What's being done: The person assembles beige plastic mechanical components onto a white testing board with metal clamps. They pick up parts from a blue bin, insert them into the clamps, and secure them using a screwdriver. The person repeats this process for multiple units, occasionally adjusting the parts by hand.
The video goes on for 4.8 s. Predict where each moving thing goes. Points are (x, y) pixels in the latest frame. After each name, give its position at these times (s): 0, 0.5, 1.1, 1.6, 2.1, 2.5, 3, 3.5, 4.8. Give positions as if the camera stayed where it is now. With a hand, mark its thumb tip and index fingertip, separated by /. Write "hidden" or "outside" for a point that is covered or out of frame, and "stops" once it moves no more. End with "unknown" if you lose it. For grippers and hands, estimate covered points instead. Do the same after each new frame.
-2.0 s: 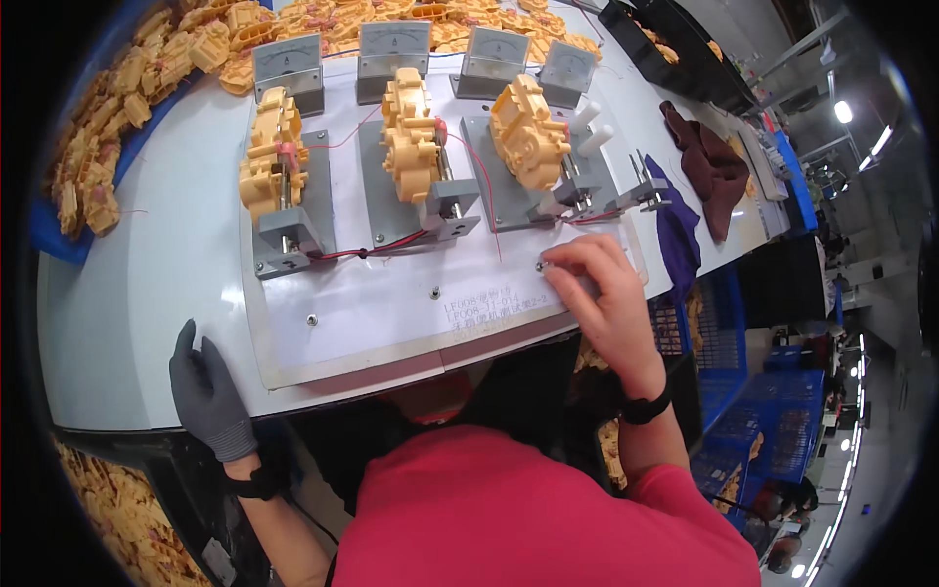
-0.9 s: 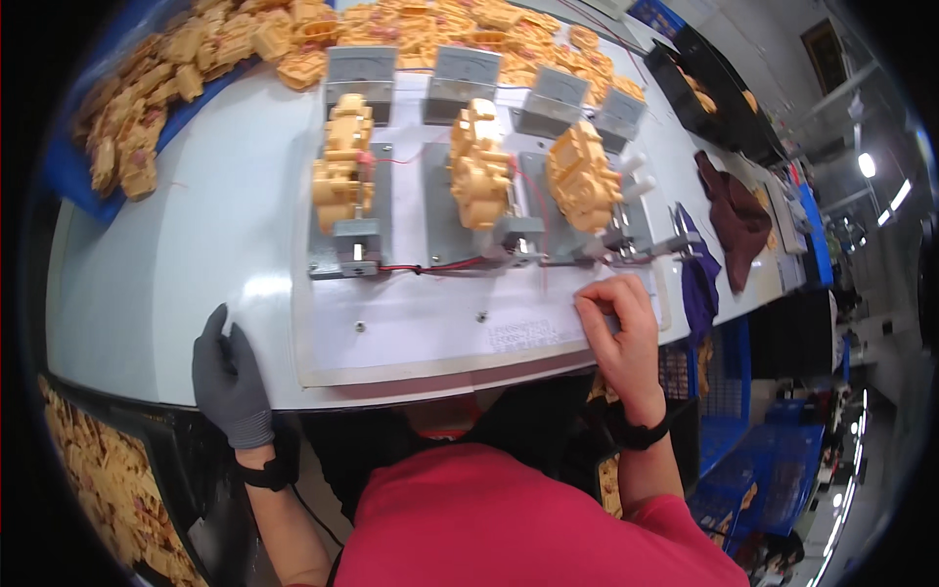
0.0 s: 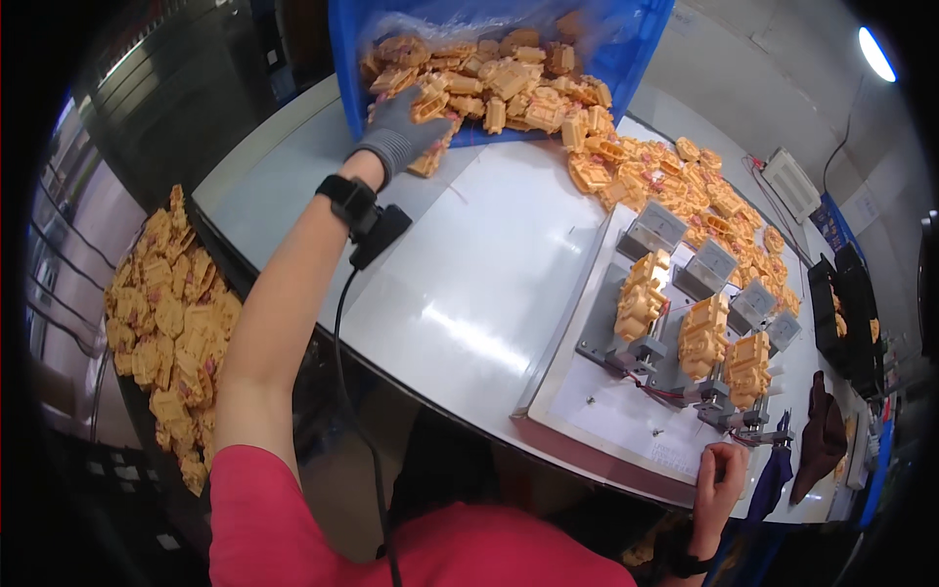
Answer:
blue plastic bin: (491, 51) (491, 51) (491, 51) (491, 51) (476, 33) (499, 40) (481, 40) (486, 98) (486, 98)
beige gearbox with pink gear: (428, 100) (461, 131) (518, 159) (525, 194) (524, 203) stops
beige plastic gearbox: (427, 154) (461, 163) (586, 213) stops
left hand: (447, 127)/(415, 91) (472, 148)/(442, 120) (528, 184)/(521, 138) (519, 231)/(511, 184) (355, 117)/(344, 113) (384, 142)/(370, 133) (366, 151)/(360, 150) (439, 325)/(431, 266) (413, 304)/(404, 258)

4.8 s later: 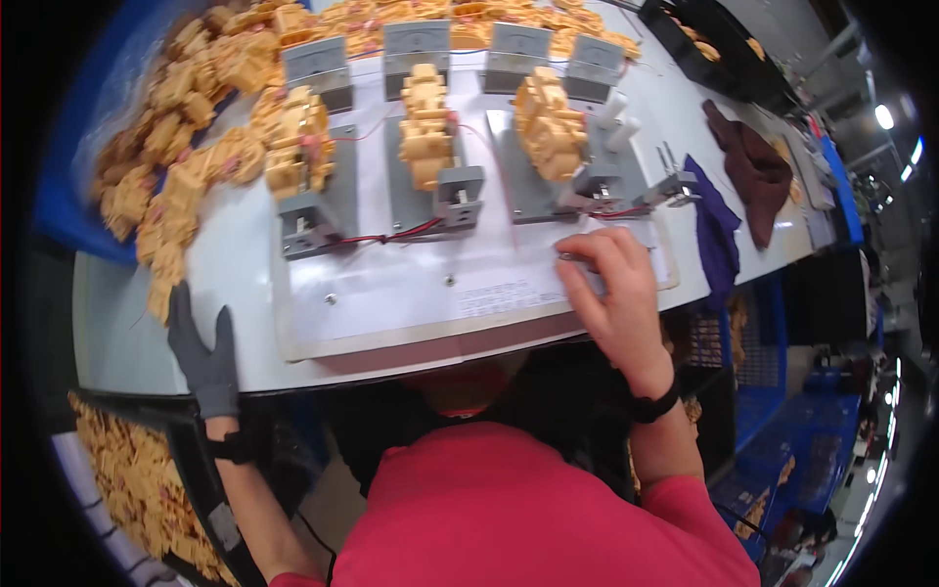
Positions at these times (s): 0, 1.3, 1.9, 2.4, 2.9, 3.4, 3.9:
left hand: (216, 313)/(181, 285) (213, 316)/(205, 297) stops

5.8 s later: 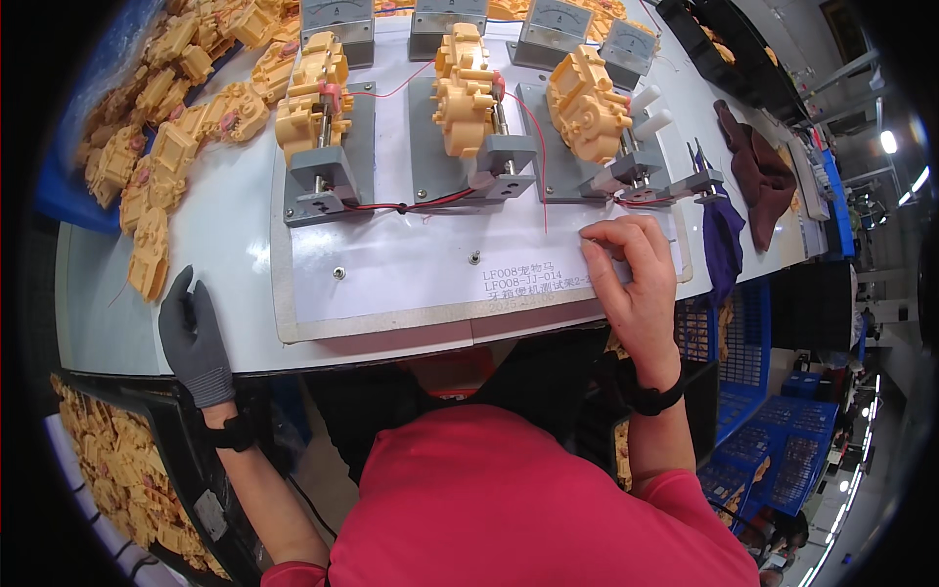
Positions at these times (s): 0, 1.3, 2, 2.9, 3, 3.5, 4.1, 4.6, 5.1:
left hand: (197, 289)/(188, 270) (196, 289)/(188, 270) (199, 290)/(190, 270) (346, 289)/(329, 257) (346, 290)/(329, 260) (341, 289)/(329, 269) (333, 282)/(324, 269) stops
right hand: (588, 248)/(593, 237) (588, 249)/(592, 236) (587, 247)/(592, 239) (477, 262)/(483, 255) (478, 263)/(483, 254) (484, 262)/(487, 237) (501, 273)/(510, 265) (498, 275)/(507, 270) (486, 271)/(494, 257)

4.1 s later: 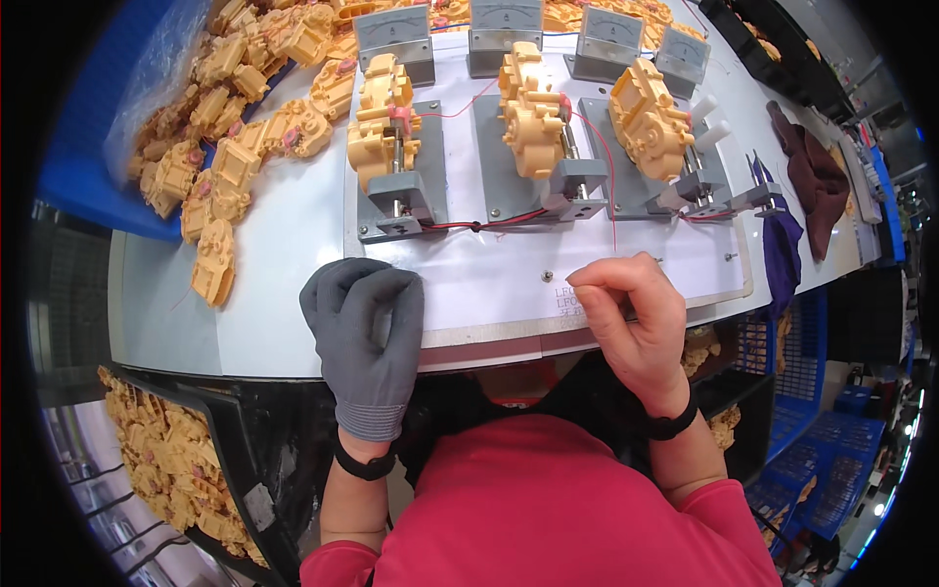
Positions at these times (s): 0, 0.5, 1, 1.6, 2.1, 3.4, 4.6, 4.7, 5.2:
right hand: (570, 290)/(578, 282) (567, 292)/(576, 287) (555, 287)/(563, 273) stops

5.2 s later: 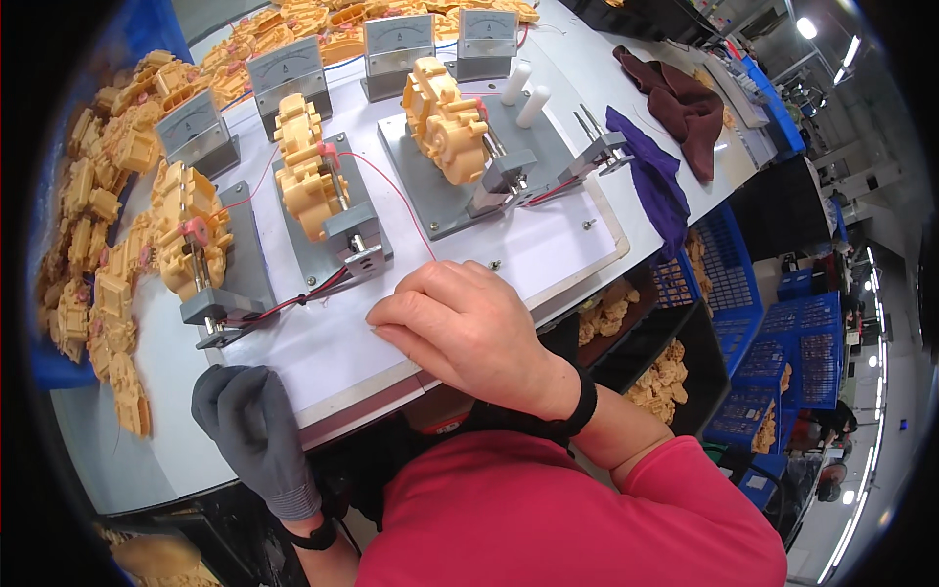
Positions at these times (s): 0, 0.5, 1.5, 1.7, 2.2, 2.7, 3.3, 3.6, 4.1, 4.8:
beige plastic gearbox: (191, 227) (191, 227) (191, 227) (191, 227) (191, 227) (191, 227) (191, 227) (191, 227) (130, 467) (146, 559)
left hand: (271, 386)/(258, 377) (267, 386)/(255, 375) (270, 388)/(259, 377) (268, 388)/(258, 376) (303, 381)/(284, 368) (316, 368)/(298, 359) (303, 359)/(286, 355) (247, 357)/(216, 313) (273, 179)/(249, 165) unknown

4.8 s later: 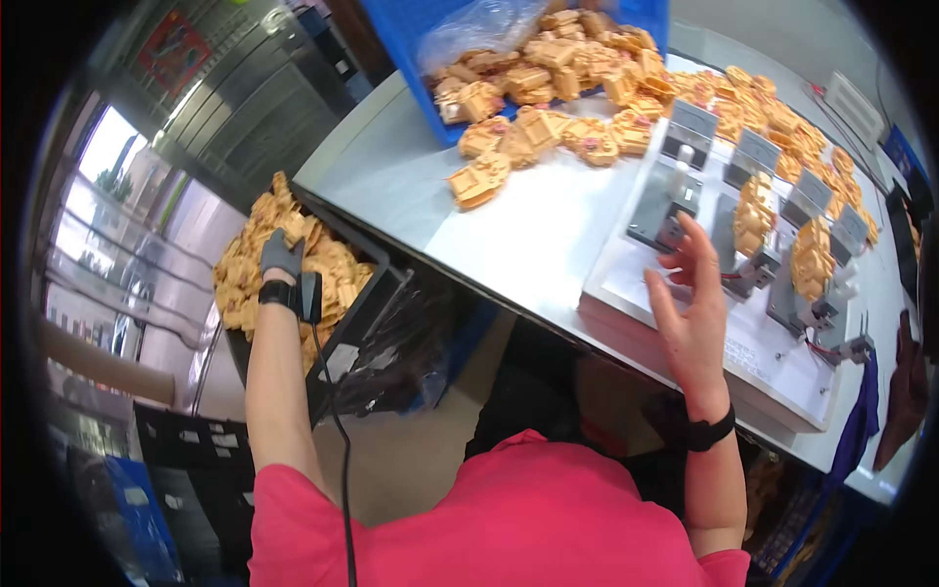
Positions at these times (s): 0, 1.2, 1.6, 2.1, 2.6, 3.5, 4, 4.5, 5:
left hand: (281, 247)/(269, 238) (553, 277)/(549, 238) unknown
right hand: (646, 282)/(677, 221) (715, 330)/(725, 334) (715, 332)/(725, 335) (710, 336)/(723, 331) (713, 339)/(723, 327) (709, 339)/(720, 331) stops

